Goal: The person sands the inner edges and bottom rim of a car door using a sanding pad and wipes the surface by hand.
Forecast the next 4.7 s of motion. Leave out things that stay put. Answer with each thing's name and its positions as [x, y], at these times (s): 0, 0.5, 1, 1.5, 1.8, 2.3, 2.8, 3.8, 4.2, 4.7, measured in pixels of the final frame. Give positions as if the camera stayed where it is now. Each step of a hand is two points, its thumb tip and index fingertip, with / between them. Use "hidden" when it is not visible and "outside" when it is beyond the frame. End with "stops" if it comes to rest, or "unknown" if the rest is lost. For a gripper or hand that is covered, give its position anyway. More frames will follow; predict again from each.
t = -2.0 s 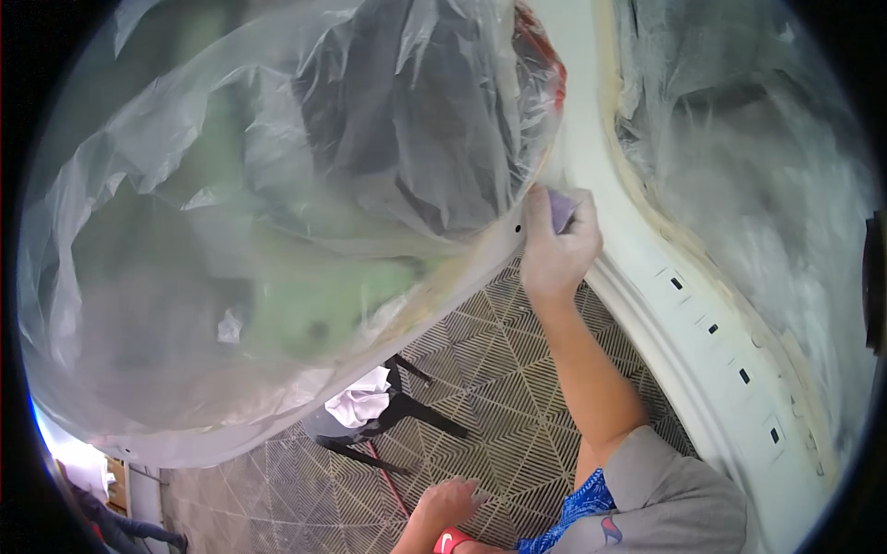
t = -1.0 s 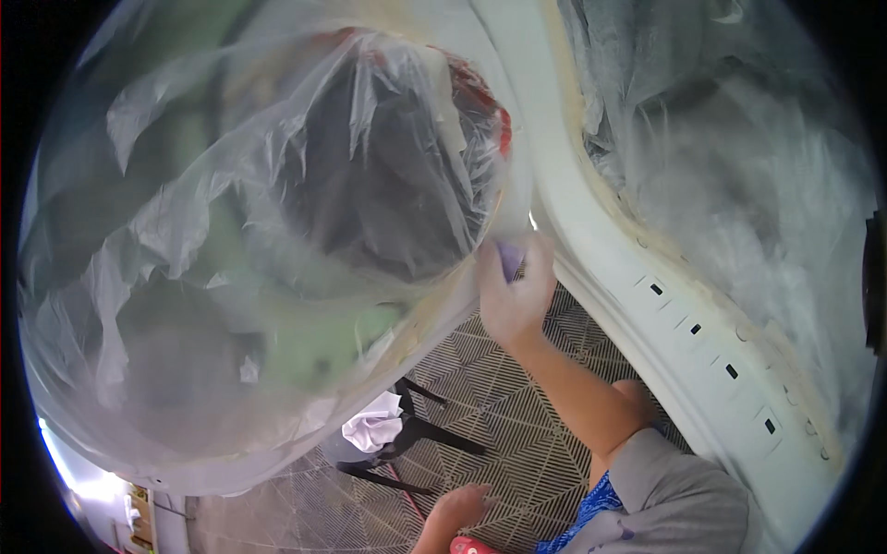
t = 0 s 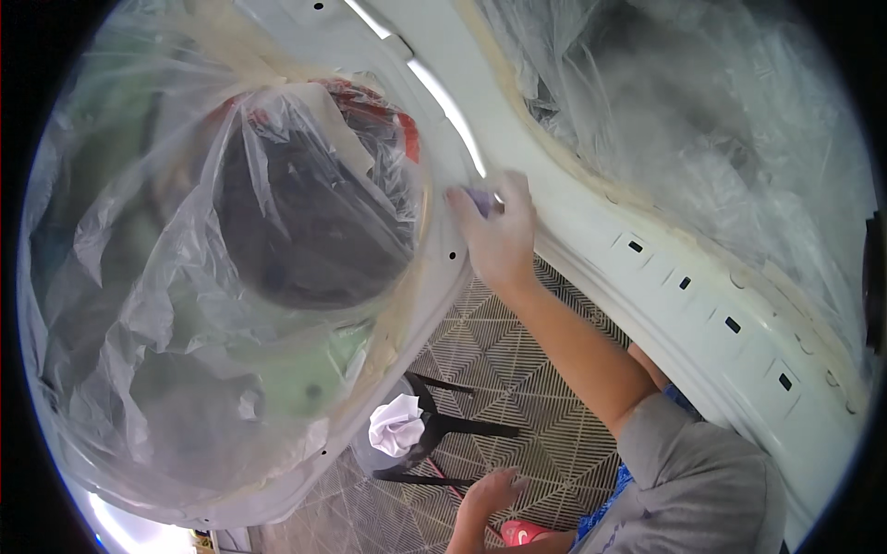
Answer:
purple sanding pad: [480, 202] [473, 169] [479, 237] [464, 287] [476, 266] [494, 238] [507, 221] [521, 205] [520, 195] [490, 197]
left hand: [529, 480]/[518, 468] [531, 474]/[519, 460] [531, 480]/[518, 469] [532, 478]/[521, 465] [534, 477]/[523, 465] [536, 476]/[525, 463] [544, 487]/[534, 475] [551, 473]/[540, 466] [552, 472]/[539, 467] [540, 479]/[530, 470]
right hand: [446, 189]/[470, 186] [438, 172]/[469, 178] [441, 237]/[468, 239] [444, 265]/[463, 269] [448, 240]/[475, 250] [465, 219]/[487, 234] [480, 207]/[494, 215] [495, 199]/[504, 212] [491, 182]/[507, 197] [459, 190]/[479, 197]

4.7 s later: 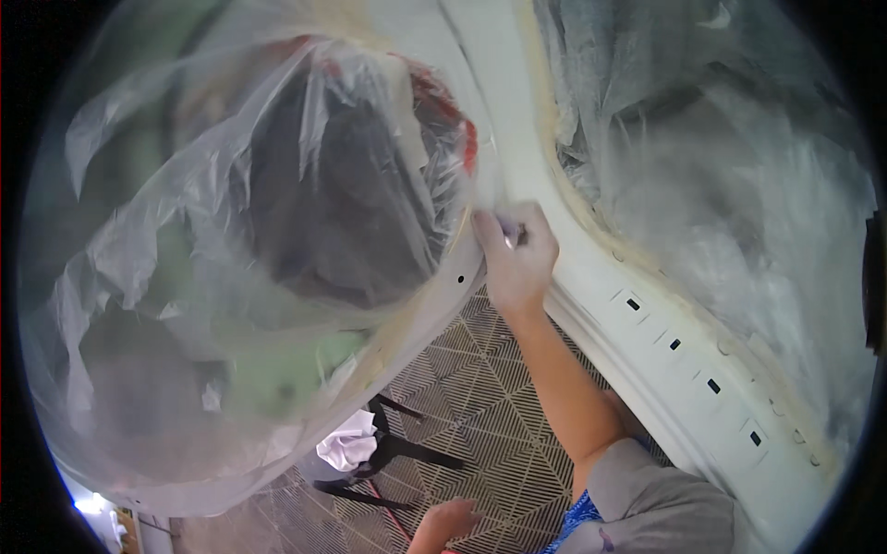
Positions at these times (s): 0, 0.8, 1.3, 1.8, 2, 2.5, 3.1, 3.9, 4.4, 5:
purple sanding pad: [509, 229] [499, 147] [483, 231] [493, 161] [464, 247] [486, 182] [484, 172] [459, 285] [465, 273] [494, 244]
right hand: [480, 214]/[498, 226] [472, 142]/[491, 157] [461, 194]/[487, 213] [476, 144]/[498, 162] [448, 217]/[470, 230] [469, 169]/[491, 189] [463, 166]/[490, 184] [449, 252]/[467, 275] [443, 261]/[466, 283] [464, 224]/[479, 231]

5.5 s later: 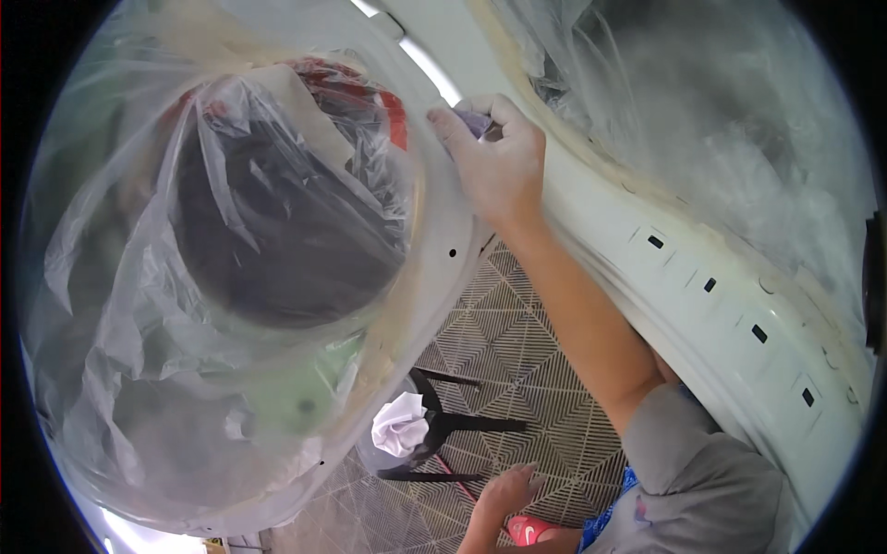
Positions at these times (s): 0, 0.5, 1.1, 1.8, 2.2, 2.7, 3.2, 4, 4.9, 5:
purple sanding pad: [474, 123] [457, 211] [484, 170] [476, 155] [473, 199] [496, 167] [457, 223] [473, 192] [511, 159] [505, 198]
right hand: [434, 125]/[462, 129] [431, 194]/[455, 202] [448, 165]/[473, 174] [441, 152]/[470, 157] [435, 182]/[467, 186] [460, 164]/[482, 176] [434, 191]/[457, 203] [443, 175]/[468, 188] [480, 149]/[498, 167] [471, 181]/[488, 200]

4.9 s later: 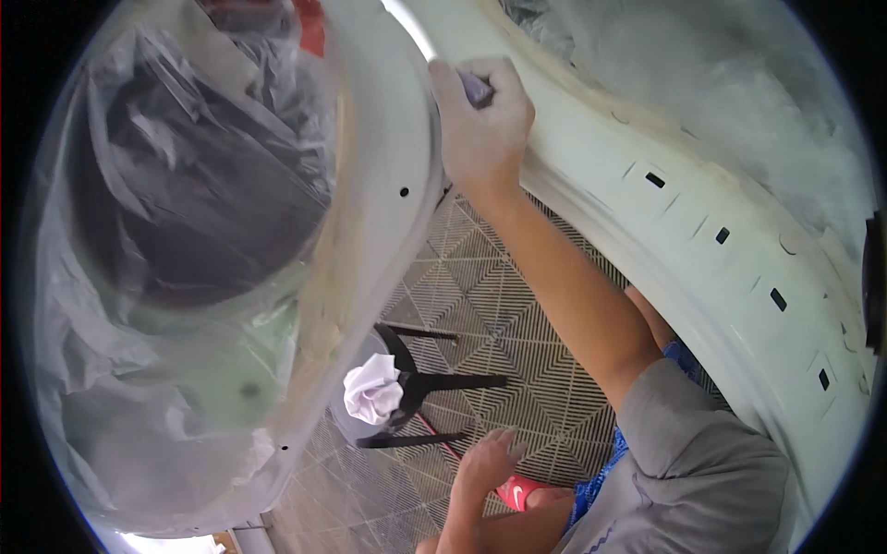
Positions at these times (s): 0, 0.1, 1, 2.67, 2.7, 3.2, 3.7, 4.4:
purple sanding pad: [474, 89] [468, 133] [418, 302] [540, 321] [540, 320] [550, 309] [564, 309] [550, 303]
left hand: [527, 448]/[515, 431] [521, 450]/[510, 433] [436, 422]/[440, 410] [472, 133]/[441, 78] [457, 114]/[426, 59] [435, 111]/[406, 54] [465, 220]/[455, 177] [403, 307]/[404, 259]
right hand: [437, 78]/[459, 98] [427, 115]/[448, 137] [393, 276]/[410, 280] [530, 330]/[533, 306] [528, 331]/[531, 307] [558, 301]/[538, 302] [566, 303]/[558, 303] [556, 302]/[546, 290]

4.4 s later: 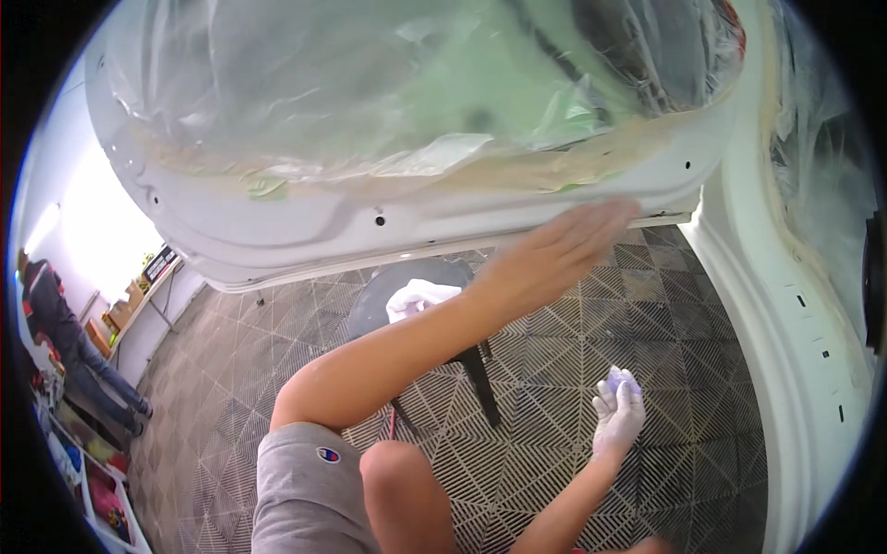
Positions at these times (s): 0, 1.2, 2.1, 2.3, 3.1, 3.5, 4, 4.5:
purple sanding pad: [622, 382] [615, 379] [490, 233] [512, 227] [498, 243] [483, 247] [500, 233] [427, 225]
left hand: [573, 253]/[622, 216] [460, 287]/[423, 215] [552, 443]/[559, 427] [539, 443]/[550, 428] [539, 443]/[558, 421] [540, 450]/[563, 430] [537, 448]/[555, 429] [547, 455]/[569, 433]
right hand: [630, 384]/[627, 371] [630, 382]/[620, 371] [484, 264]/[465, 248] [492, 262]/[473, 247] [490, 264]/[466, 245] [463, 261]/[442, 244] [470, 256]/[466, 244] [425, 268]/[414, 245]

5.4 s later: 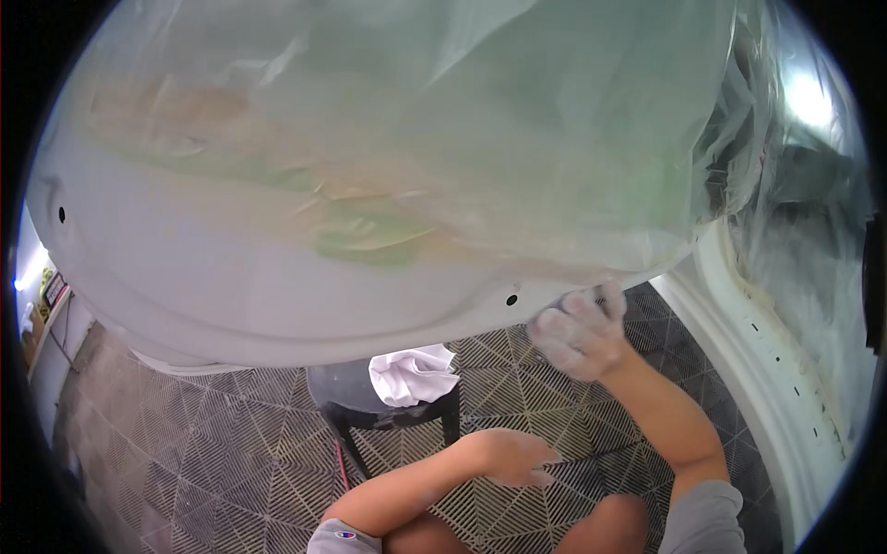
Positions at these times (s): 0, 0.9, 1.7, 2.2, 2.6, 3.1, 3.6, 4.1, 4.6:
purple sanding pad: [557, 307] [487, 295] [571, 295] [576, 290] [491, 302] [603, 293] [552, 305] [652, 289] [710, 277]
left hand: [552, 484]/[558, 459] [547, 484]/[556, 459] [543, 486]/[552, 458] [549, 489]/[556, 463] [552, 493]/[562, 468] [543, 492]/[555, 466] [560, 485]/[572, 458] [474, 368]/[466, 327] [674, 325]/[671, 284]
right hand: [533, 337]/[525, 324] [475, 335]/[473, 305] [534, 333]/[542, 291] [549, 321]/[548, 289] [497, 329]/[503, 307] [565, 314]/[561, 307] [529, 325]/[525, 310] [668, 299]/[677, 276] [714, 296]/[724, 284]

